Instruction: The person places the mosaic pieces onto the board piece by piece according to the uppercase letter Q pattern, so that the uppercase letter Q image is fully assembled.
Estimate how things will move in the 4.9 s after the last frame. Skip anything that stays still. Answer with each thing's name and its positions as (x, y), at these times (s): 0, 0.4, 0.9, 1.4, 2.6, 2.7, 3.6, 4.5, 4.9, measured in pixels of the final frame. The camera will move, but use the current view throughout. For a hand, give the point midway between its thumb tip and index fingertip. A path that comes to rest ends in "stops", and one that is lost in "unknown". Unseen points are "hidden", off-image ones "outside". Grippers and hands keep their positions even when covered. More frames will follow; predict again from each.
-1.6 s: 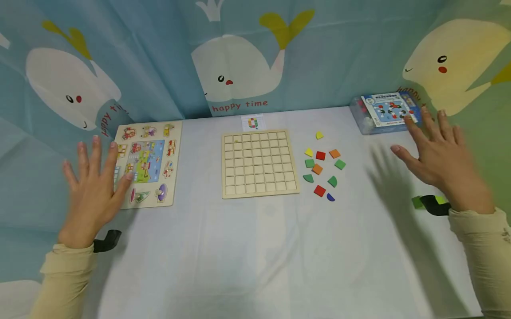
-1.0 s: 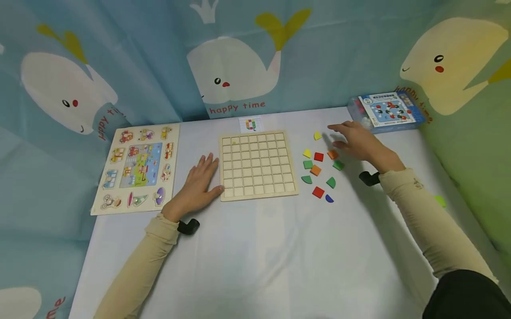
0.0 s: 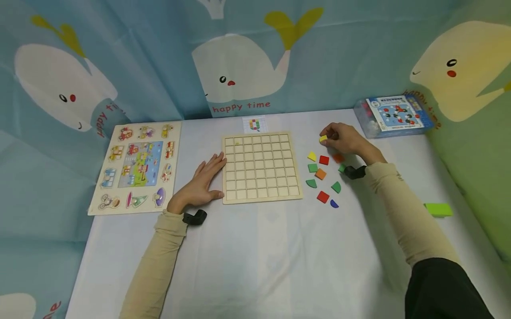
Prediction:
yellow mosaic piece: (323, 138) (324, 139) (328, 136) (328, 140) (283, 139) (279, 139) (253, 142) (247, 147) (248, 147)
right hand: (332, 139) (334, 140) (338, 137) (338, 140) (295, 139) (291, 139) (264, 144) (259, 148) (258, 148)

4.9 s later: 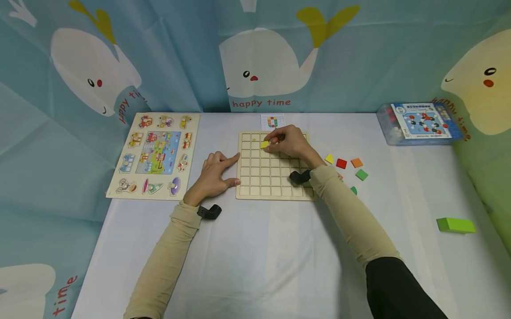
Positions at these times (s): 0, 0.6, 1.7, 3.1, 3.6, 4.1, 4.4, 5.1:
red square mosaic piece: (341, 163) (341, 163) (341, 163) (341, 163) (344, 154) (340, 153) (337, 151) (311, 144)
right hand: (275, 146) (276, 145) (330, 152) (356, 166) (359, 158) (356, 156) (352, 154) (325, 144)

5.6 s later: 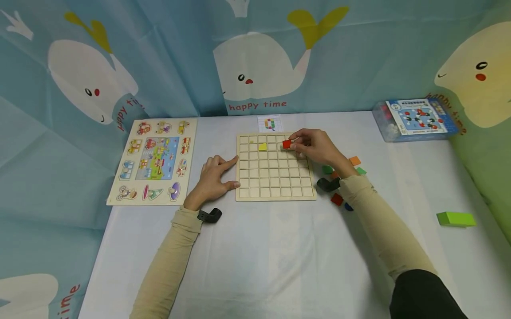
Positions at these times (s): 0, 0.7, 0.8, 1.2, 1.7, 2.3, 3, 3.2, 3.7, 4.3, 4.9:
red square mosaic piece: (287, 144) (275, 145) stops
right hand: (301, 143) (289, 143) (288, 144) (286, 145) (286, 145) (285, 146) (308, 144) (324, 147) (338, 158) (337, 159) (337, 152)

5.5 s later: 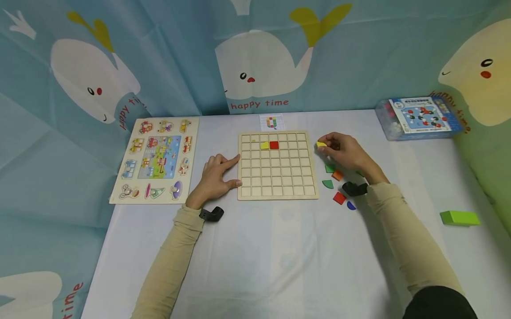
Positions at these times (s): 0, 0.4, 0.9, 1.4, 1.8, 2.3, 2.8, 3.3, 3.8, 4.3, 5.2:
yellow mosaic piece: (321, 144) (308, 141) (293, 141) (287, 142) (286, 143) stops
right hand: (329, 146) (317, 142) (302, 142) (297, 143) (296, 145) (294, 146) (294, 146) (294, 146) (294, 146) (293, 146) (334, 160)

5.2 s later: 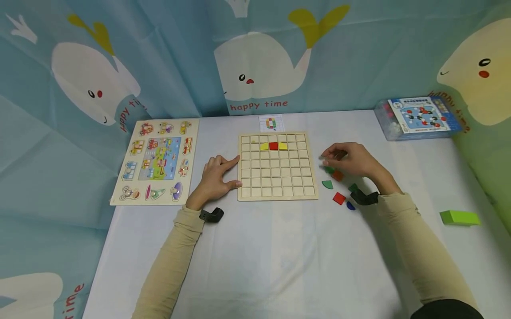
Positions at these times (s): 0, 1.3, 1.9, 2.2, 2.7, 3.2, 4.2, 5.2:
green square mosaic piece: (329, 169) (328, 167) (323, 159) (310, 156) (293, 152) (286, 153) stops
right hand: (333, 161) (341, 169) (335, 159) (323, 155) (305, 150) (298, 152) stops

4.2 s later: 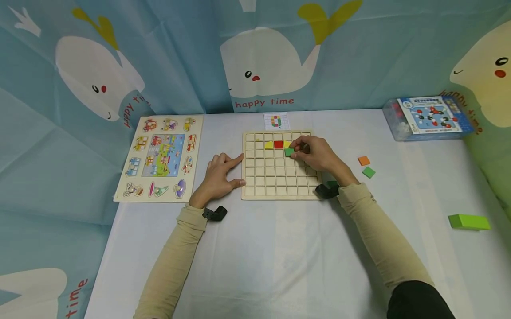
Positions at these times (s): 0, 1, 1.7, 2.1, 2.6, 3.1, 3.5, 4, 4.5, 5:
green square mosaic piece: (369, 172) (369, 172) (369, 172) (369, 172) (369, 172) (369, 172) (369, 170) (361, 165) (333, 161) (300, 158)
right hand: (302, 152) (302, 153) (325, 150) (367, 156) (382, 172) (380, 176) (382, 173) (374, 167) (346, 161) (313, 158)

